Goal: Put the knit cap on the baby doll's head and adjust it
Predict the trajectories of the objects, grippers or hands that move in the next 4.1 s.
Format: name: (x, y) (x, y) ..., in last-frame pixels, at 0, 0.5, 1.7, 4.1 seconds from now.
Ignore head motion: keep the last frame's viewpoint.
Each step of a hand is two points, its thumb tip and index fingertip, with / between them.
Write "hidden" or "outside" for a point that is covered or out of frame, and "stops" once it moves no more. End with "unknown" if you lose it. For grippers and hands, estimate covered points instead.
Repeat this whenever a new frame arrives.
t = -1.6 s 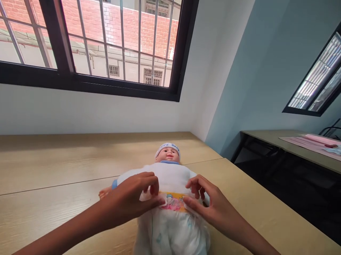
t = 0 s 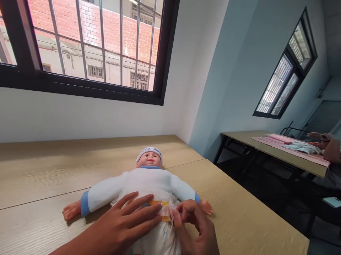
white diaper with yellow printed band: (157, 228) (150, 231) (145, 233) (150, 229)
left hand: outside/(168, 222) (142, 226)/(156, 212) (131, 202)/(132, 209) (123, 209)/(118, 210)
right hand: (177, 215)/(181, 225) (165, 228)/(165, 221) (170, 217)/(168, 209) (168, 212)/(171, 207)

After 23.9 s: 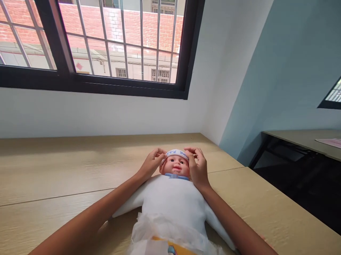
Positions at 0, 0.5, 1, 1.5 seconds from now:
left hand: (166, 156)/(167, 158) (164, 152)/(163, 159) (161, 145)/(161, 153) (195, 182)/(213, 166)
right hand: (188, 152)/(185, 152) (149, 221)/(158, 216) (162, 191)/(161, 194) (202, 149)/(197, 150)

